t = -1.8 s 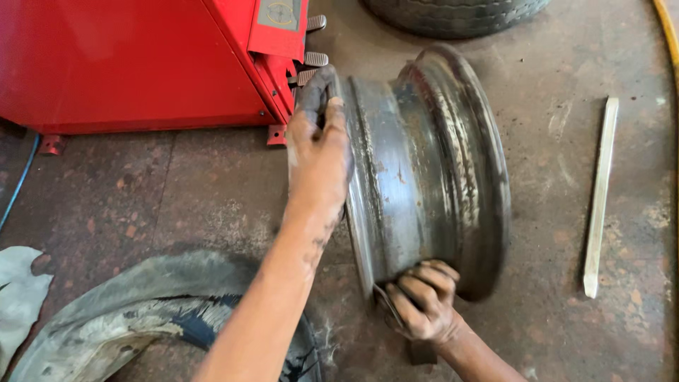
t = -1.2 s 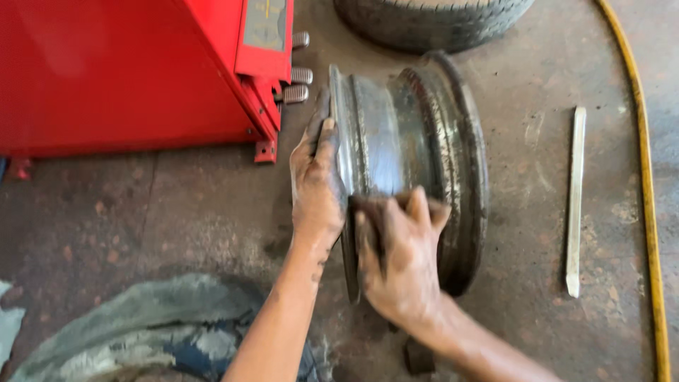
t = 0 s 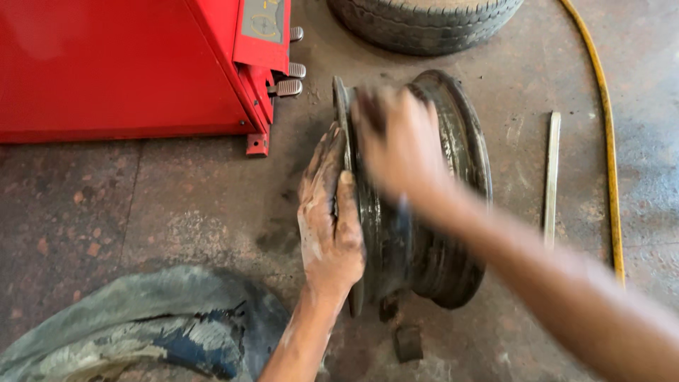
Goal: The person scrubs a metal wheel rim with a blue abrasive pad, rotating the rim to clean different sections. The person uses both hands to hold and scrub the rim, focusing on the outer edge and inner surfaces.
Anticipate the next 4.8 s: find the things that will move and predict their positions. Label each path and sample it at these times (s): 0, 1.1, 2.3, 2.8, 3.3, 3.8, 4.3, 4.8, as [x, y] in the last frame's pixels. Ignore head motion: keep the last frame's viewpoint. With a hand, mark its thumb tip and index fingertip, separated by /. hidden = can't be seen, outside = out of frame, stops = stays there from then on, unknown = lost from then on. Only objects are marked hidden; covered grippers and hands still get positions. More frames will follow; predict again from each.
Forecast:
metal wheel rim: [408, 191] [397, 185] hidden hidden [354, 144] [398, 168] [399, 162] [421, 176]
blue and maroon abrasive pad: [369, 106] [375, 211] [323, 8] [335, 27] outside [357, 38] [360, 31] [388, 39]
left hand: [342, 175]/[340, 134] [335, 149]/[329, 116] unknown
right hand: [360, 122]/[363, 118] [368, 188]/[371, 169] [310, 40]/[333, 15] [316, 55]/[330, 11] [306, 23]/outside [347, 53]/[356, 44] [349, 49]/[355, 35] [375, 73]/[380, 43]

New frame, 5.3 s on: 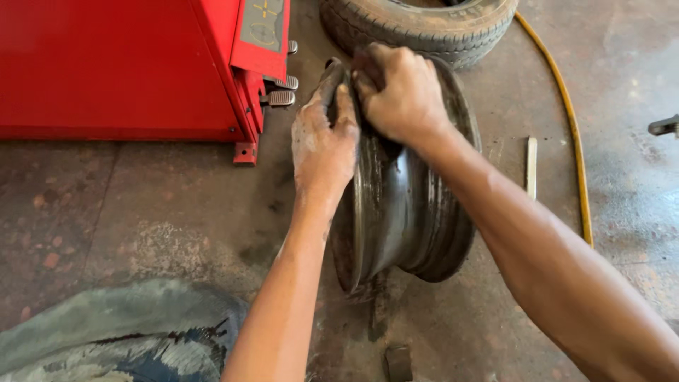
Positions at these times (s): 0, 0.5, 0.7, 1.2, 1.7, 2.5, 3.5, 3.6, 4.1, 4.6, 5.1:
metal wheel rim: [401, 175] [397, 172] [396, 169] [396, 174] [397, 174] [401, 176] [408, 186] [420, 193] [425, 224] [394, 193] [391, 196]
blue and maroon abrasive pad: [367, 69] [378, 126] [379, 131] [357, 55] [367, 99] [368, 85] [385, 248] [392, 270] [425, 109] [459, 105] [349, 128]
left hand: [344, 92]/[333, 76] [341, 89]/[323, 76] [341, 90]/[323, 78] [346, 114]/[334, 92] [340, 94]/[330, 78] [342, 94]/[334, 74] [352, 161]/[339, 125] [358, 178]/[347, 137] [372, 178]/[346, 143] [366, 152]/[328, 111] [394, 181]/[321, 123]
right hand: [365, 89]/[374, 65] [369, 134]/[374, 114] [365, 120]/[375, 103] [355, 71]/[361, 55] [367, 109]/[371, 99] [368, 109]/[374, 90] [376, 242]/[377, 223] [385, 270]/[388, 249] [426, 121]/[412, 104] [451, 126]/[445, 108] [375, 136]/[386, 108]

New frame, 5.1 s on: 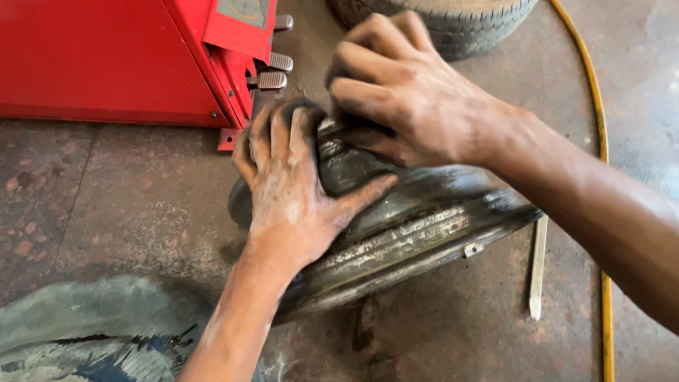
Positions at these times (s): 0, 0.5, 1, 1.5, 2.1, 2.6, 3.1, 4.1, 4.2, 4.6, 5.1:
metal wheel rim: [387, 202] [386, 195] [386, 195] [373, 187] [355, 203] [336, 190] [328, 194] [360, 189] [361, 186] [362, 186] [340, 184]
blue and maroon abrasive pad: [342, 122] [407, 93] [443, 89] [454, 87] [403, 105] [404, 110] [437, 122] [471, 178] [465, 178] [428, 178] [458, 151]
left hand: [391, 185]/[311, 116] [387, 186]/[315, 113] [383, 186]/[305, 116] [385, 175]/[309, 112] [328, 199]/[259, 116] [351, 189]/[265, 91] [345, 179]/[259, 85] [369, 126]/[349, 57] [365, 112]/[357, 62] [360, 96]/[348, 51] [312, 90]/[315, 82]
right hand: [373, 132]/[384, 99] [421, 113]/[408, 92] [420, 113]/[408, 74] [405, 112]/[422, 63] [405, 128]/[409, 91] [377, 130]/[404, 107] [391, 120]/[420, 106] [462, 183]/[460, 179] [444, 194]/[441, 183] [420, 190]/[405, 163] [424, 144]/[437, 132]

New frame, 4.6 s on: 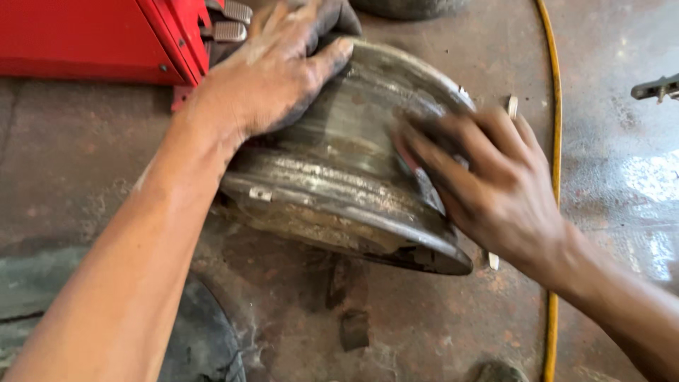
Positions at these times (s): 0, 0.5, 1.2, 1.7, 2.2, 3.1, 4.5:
metal wheel rim: [350, 154] [328, 151] [330, 144] [315, 159] [334, 172] [343, 166] [339, 157]
blue and maroon abrasive pad: [424, 143] [455, 114] [457, 106] [448, 98] [381, 71] [473, 69] [447, 64]
left hand: [351, 50]/outside [297, 40]/[297, 33] [316, 55]/outside [266, 141]/[174, 67] [329, 169]/[199, 75] [359, 147]/[277, 53] [357, 141]/[258, 46]
right hand: [414, 156]/[401, 126] [420, 106]/[435, 93] [425, 98]/[458, 89] [437, 108]/[438, 101] [383, 101]/[418, 68] [443, 78]/[467, 58] [399, 68]/[432, 57]

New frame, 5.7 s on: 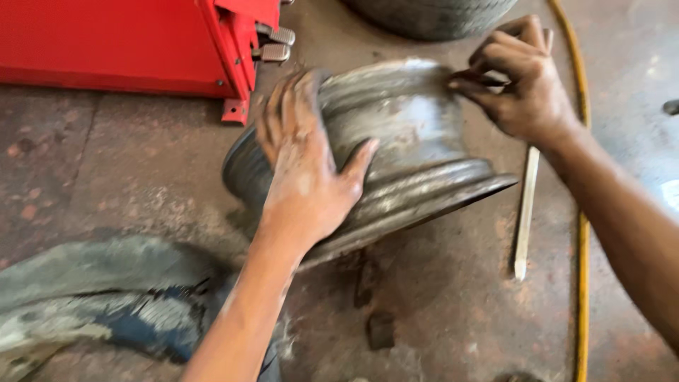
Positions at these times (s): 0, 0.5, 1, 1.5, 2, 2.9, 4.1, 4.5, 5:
metal wheel rim: [369, 159] [370, 171] [371, 171] [370, 168] [355, 162] [354, 165] [399, 153] [405, 183] [440, 147]
blue and maroon abrasive pad: [477, 79] [390, 76] [398, 63] [480, 105] [431, 82] [352, 72] [429, 25] [479, 41] [396, 170]
left hand: [378, 145]/[316, 69] [375, 154]/[320, 79] [367, 153]/[312, 78] [343, 177]/[275, 90] [374, 158]/[286, 46] [367, 150]/[286, 55] [365, 119]/[328, 60] [346, 123]/[330, 100] [369, 160]/[349, 123]
right hand: [436, 85]/[459, 79] [393, 95]/[409, 75] [396, 93]/[424, 42] [465, 113]/[471, 109] [400, 90]/[415, 72] [370, 87]/[393, 65] outside/[427, 2] [475, 39]/outside [377, 164]/[377, 116]

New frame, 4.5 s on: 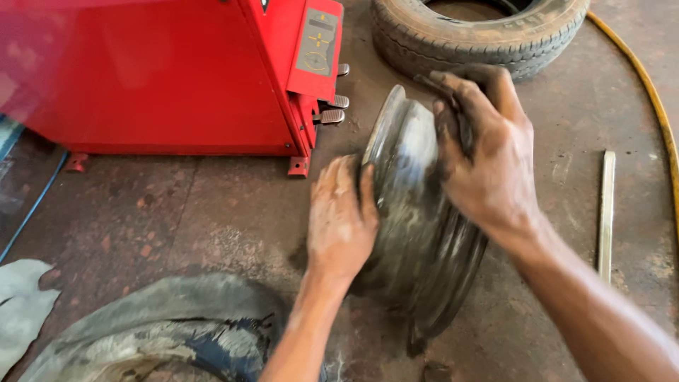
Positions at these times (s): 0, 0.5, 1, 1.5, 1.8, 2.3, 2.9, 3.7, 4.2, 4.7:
metal wheel rim: [416, 218] [435, 187] [431, 181] [435, 187] [432, 195] [427, 178] [425, 180] [429, 189] [430, 174] [406, 165]
blue and maroon abrasive pad: [451, 106] [395, 208] [388, 180] [388, 151] [382, 122] [384, 178] [395, 211] [389, 128] [426, 137] [384, 153]
left hand: [363, 172]/[350, 157] [377, 201]/[361, 173] [375, 221]/[368, 192] [380, 216]/[371, 187] [377, 218]/[366, 189] [378, 228]/[363, 199] [378, 212]/[365, 187] [371, 204]/[365, 181] [392, 243]/[368, 220] [397, 240]/[370, 205]
right hand: [446, 106]/[444, 73] [379, 204]/[376, 169] [371, 172]/[359, 147] [376, 156]/[376, 134] [370, 136]/[381, 112] [367, 163]/[361, 143] [373, 180]/[359, 156] [369, 106]/[383, 99] [423, 128]/[423, 115] [370, 161]/[358, 141]

